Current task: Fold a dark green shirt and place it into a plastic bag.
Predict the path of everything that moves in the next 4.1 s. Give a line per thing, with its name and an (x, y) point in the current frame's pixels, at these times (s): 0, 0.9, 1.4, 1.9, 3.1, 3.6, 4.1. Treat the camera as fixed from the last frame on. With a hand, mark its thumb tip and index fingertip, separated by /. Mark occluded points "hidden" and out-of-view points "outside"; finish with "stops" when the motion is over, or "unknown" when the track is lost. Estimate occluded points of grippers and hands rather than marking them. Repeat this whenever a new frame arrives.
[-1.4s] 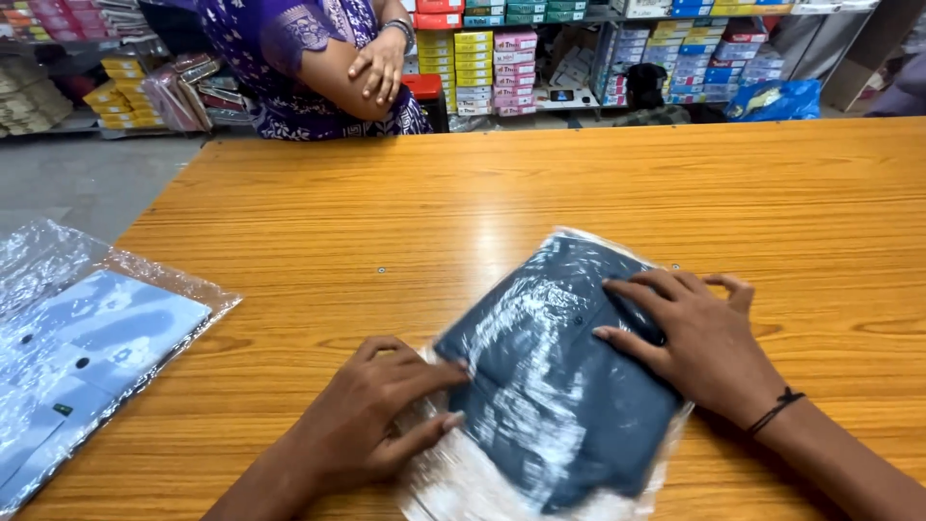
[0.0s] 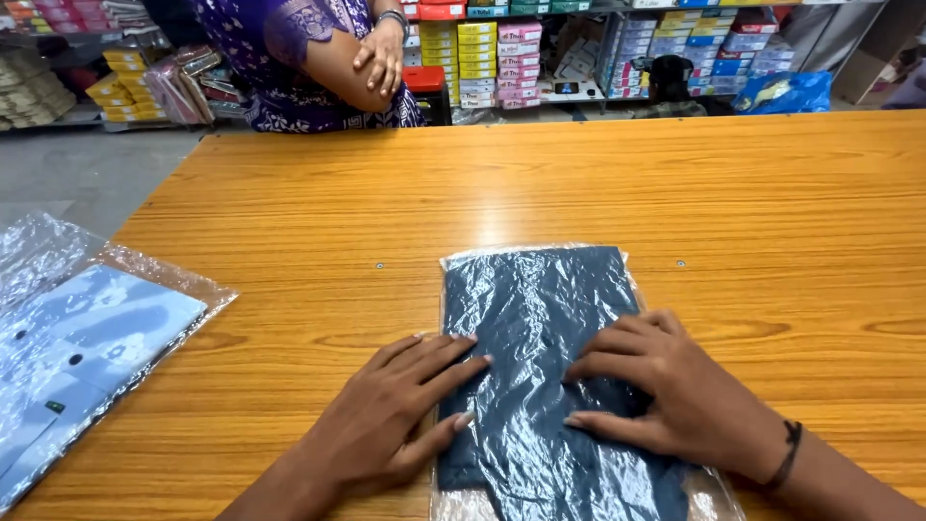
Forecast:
dark green shirt in a clear plastic bag: (550, 379) (541, 374) (520, 389) (519, 392) (454, 362) outside (31, 350)
left hand: (467, 424)/(484, 358) (475, 416)/(480, 340) (454, 381)/(444, 355) (446, 372)/(398, 325) (366, 326)/(365, 310) outside outside
right hand: (577, 420)/(569, 369) (563, 394)/(533, 322) (615, 319)/(630, 249) (622, 320)/(665, 260) (628, 298)/(627, 255) (612, 319)/(620, 267) (607, 318)/(615, 263)

